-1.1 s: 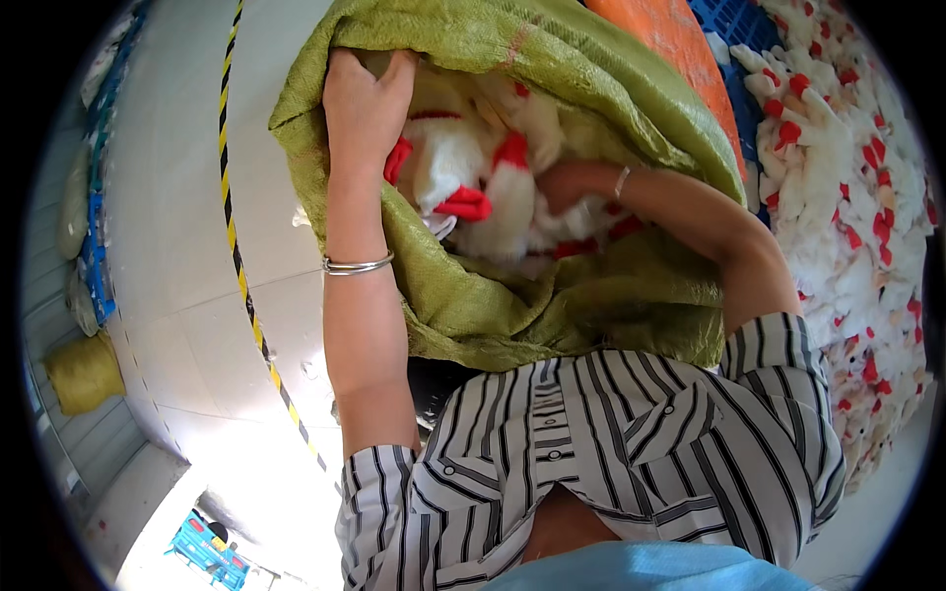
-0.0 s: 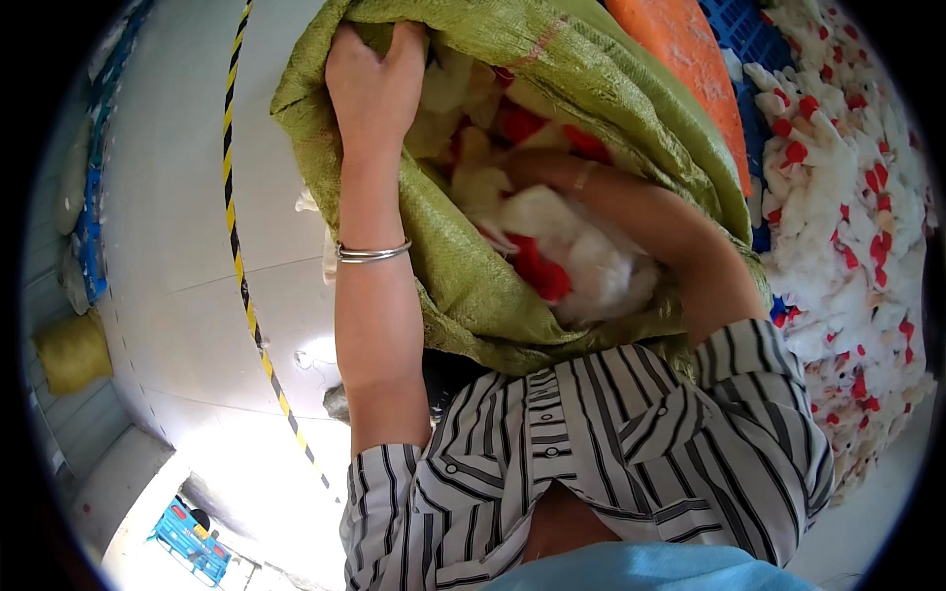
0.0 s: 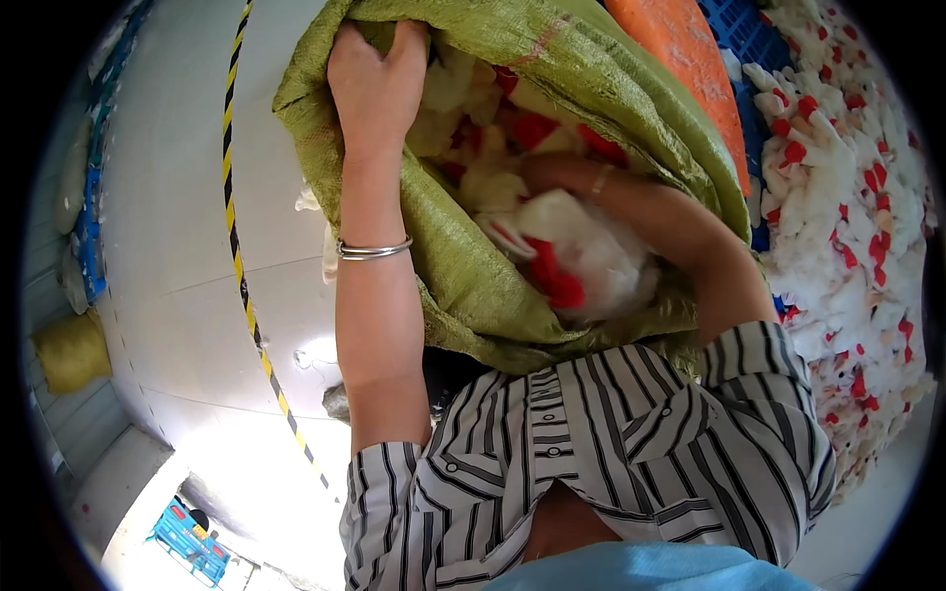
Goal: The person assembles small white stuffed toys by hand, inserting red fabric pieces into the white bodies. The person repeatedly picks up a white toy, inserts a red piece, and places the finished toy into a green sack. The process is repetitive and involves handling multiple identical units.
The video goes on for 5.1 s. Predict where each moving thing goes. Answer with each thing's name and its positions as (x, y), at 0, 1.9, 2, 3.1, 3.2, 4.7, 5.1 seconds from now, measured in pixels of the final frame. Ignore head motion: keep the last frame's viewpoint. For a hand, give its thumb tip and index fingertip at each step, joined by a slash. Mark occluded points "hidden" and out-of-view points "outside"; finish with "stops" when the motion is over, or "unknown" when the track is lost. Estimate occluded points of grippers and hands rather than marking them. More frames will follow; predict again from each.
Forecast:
green woven sack: (510, 177) (643, 286) (658, 292) (768, 329) stops
white plush lamb skin with red paws: hidden (667, 321) (667, 321) (776, 295) (787, 305) (815, 287) (836, 319)
left hand: (426, 10)/(392, 5) (621, 177)/(586, 171) (652, 185)/(620, 183) (768, 225)/(737, 183) (772, 256)/(747, 213) (798, 313)/(807, 240) (806, 203)/(793, 211)
right hand: (513, 230)/(509, 196) (706, 333)/(698, 317) (715, 285)/(708, 280) (810, 253)/(793, 231) (843, 255)/(828, 233) (856, 204)/(843, 185) (889, 231)/(889, 223)

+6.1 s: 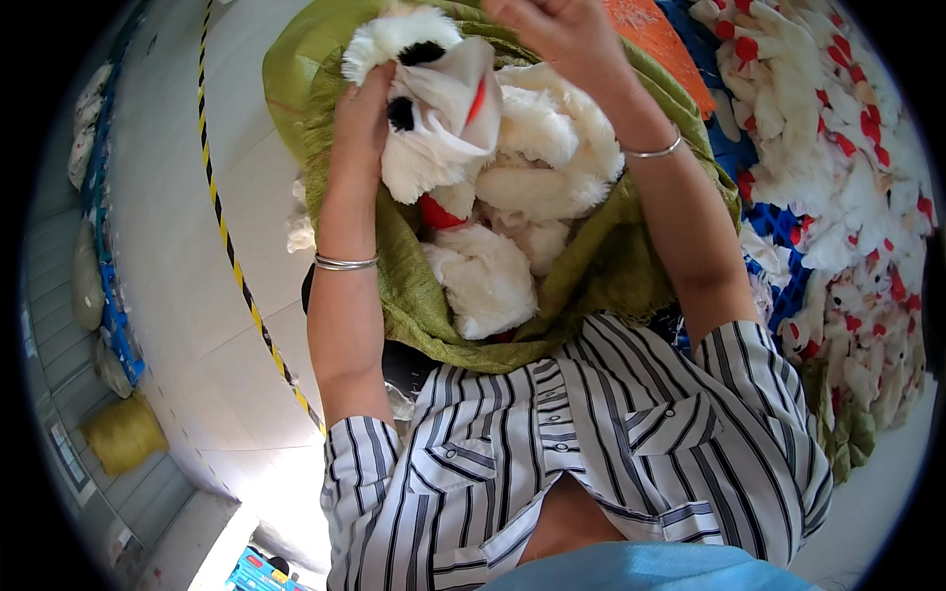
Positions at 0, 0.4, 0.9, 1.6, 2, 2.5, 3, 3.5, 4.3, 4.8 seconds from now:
white plush lamb skin with red paws: (480, 126) (487, 122) (491, 122) (503, 88) (459, 162) (526, 125) (491, 136) (494, 145) (489, 133) (475, 132)
left hand: (384, 63)/(405, 67) (362, 56)/(390, 50) (354, 53)/(383, 42) (435, 62)/(422, 82) (323, 36)/(372, 8) (456, 112)/(440, 106) (376, 82)/(380, 74) (393, 76)/(411, 53) (396, 50)/(409, 50) (387, 57)/(396, 53)
right hand: (496, 4)/(501, 16) (468, 73)/(461, 52) (470, 97)/(455, 69) outside (509, 225)/(474, 191) (539, 62)/(543, 60) (440, 108)/(435, 63) (444, 76)/(438, 62) (419, 71)/(434, 32) (413, 50)/(411, 68)

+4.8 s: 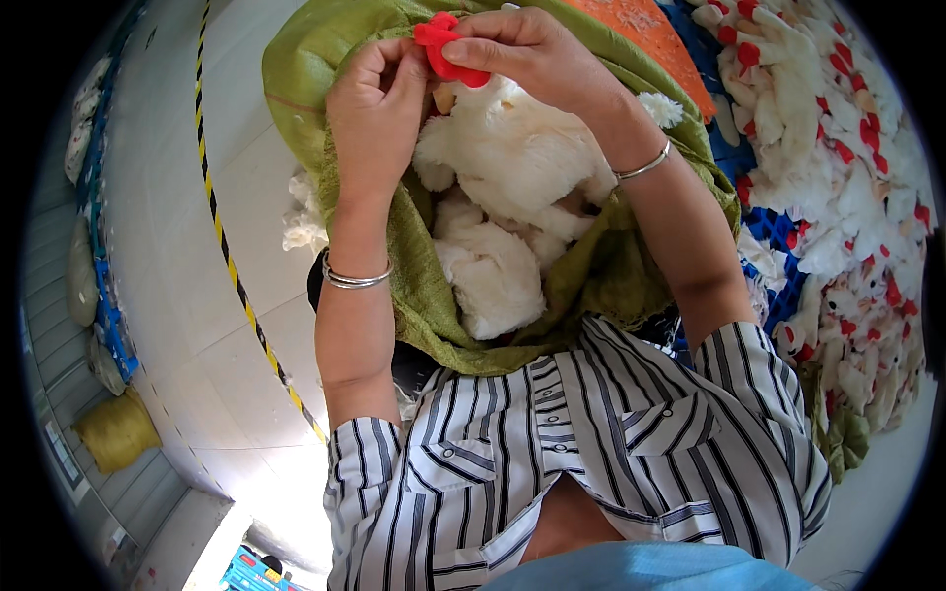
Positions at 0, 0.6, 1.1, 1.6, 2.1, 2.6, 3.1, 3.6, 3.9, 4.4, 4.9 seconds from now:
green woven sack: (495, 177) (495, 177) (495, 177) (495, 177) (495, 177) (495, 177) (495, 177) (482, 170) (487, 171) (522, 205) (522, 205)
white plush lamb skin with red paws: (510, 136) (531, 126) (559, 108) (556, 90) (512, 107) (629, 58) hidden hidden hidden hidden hidden
white plush lamb skin with red paws: hidden hidden (521, 201) (521, 201) (521, 201) (521, 201) (493, 172) (548, 51) (606, 24) (537, 353) (643, 422)
left hand: (420, 52)/(428, 49) (398, 40)/(415, 34) (494, 129)/(476, 92) (338, 80)/(343, 71) (244, 121)/(272, 102) (283, 89)/(312, 78) (318, 96)/(350, 96) (322, 102)/(296, 97) (325, 110)/(316, 105) (464, 251)/(495, 224) (614, 391)/(620, 367)
right hand: (453, 48)/(447, 66) (497, 23)/(481, 1) outside outside (581, 18)/(576, 25) outside (486, 244)/(492, 226) outside outside (557, 438)/(535, 423) (693, 337)/(668, 300)

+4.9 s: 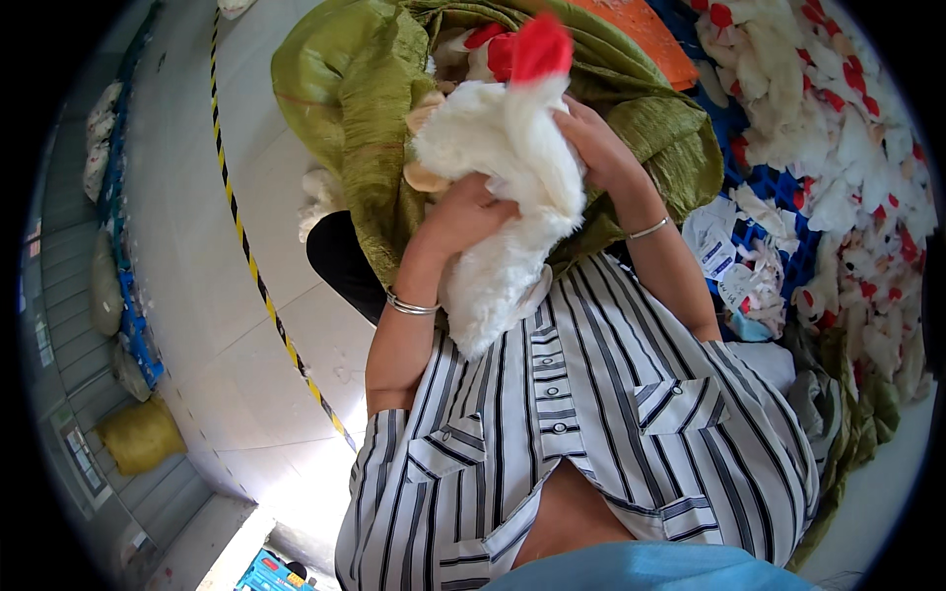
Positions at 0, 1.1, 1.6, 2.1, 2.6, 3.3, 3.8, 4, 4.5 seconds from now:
white plush lamb skin with red paws: (503, 185) (574, 380) (552, 456) outside (445, 412) (405, 317) (426, 288) (429, 287) (432, 281)
left hand: (508, 207)/(514, 189) (555, 256)/(561, 213) (483, 345)/(479, 233) unknown
right hand: (545, 114)/(525, 103) (576, 258)/(532, 220) (718, 173)/(688, 185) outside (624, 220)/(617, 228) (445, 176)/(424, 168) (449, 243)/(455, 236) (457, 246)/(473, 236) (461, 248)/(483, 261)

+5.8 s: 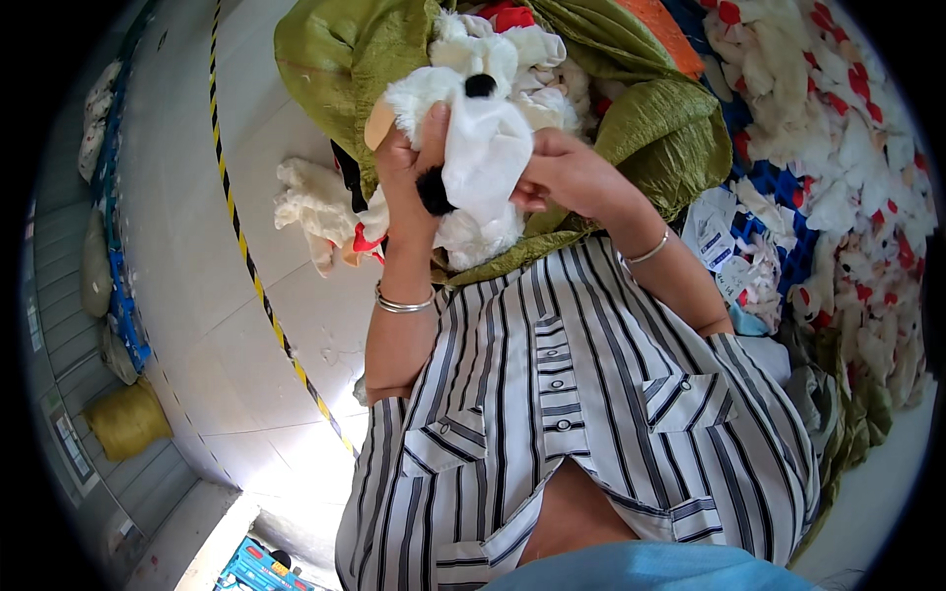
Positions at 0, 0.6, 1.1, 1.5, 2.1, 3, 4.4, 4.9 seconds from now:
white plush lamb skin with red paws: (476, 133) (452, 204) (503, 189) (525, 174) (525, 176) (525, 176) (508, 201) (486, 196)
left hand: (441, 111)/(448, 109) (291, 27)/outside (491, 122)/(486, 114) (499, 122)/(500, 121) (560, 113)/(546, 96) (560, 118)/(544, 115) (519, 123)/(517, 80) (469, 99)/(444, 73)
right hand: (503, 183)/(497, 188) (515, 136)/(478, 123) (532, 136)/(527, 102) (565, 87)/(562, 68) (635, 54)/(614, 8) (613, 68)/(596, 53) (557, 111)/(537, 87) (597, 84)/(584, 45)

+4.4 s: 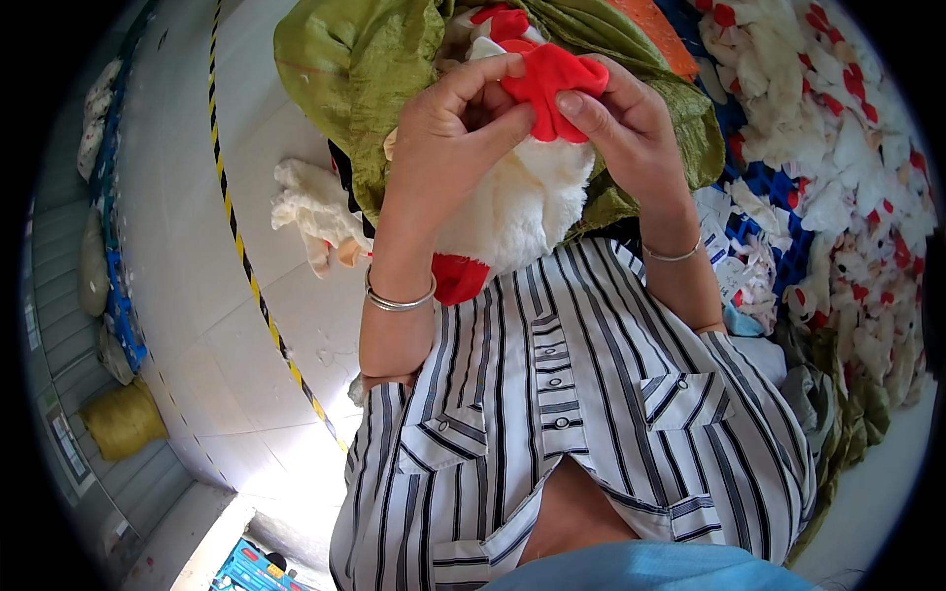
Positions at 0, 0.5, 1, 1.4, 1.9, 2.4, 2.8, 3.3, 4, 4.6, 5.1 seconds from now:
white plush lamb skin with red paws: (514, 185) (495, 176) (521, 175) (520, 184) (499, 172) (420, 61) (519, 95) (495, 108) (468, 126) (490, 130) (448, 99)
left hand: (526, 112)/(525, 71) (483, 84)/(461, 58) (506, 202)/(492, 138) (458, 245)/(455, 192) (327, 196)/(321, 176) (90, 227)/(92, 183) (419, 81)/(414, 48) (381, 80)/(376, 16) (428, 96)/(418, 76) (406, 109)/(420, 90) (159, 184)/(174, 157)
right hand: (564, 99)/(544, 78) (601, 75)/(590, 40) (708, 23)/(701, 18) (620, 93)/(619, 55) (579, 85)/(570, 74) outside (546, 26)/(554, 20) (488, 93)/(501, 74) (460, 116)/(467, 104) (514, 100)/(516, 87) (727, 24)/(721, 16)

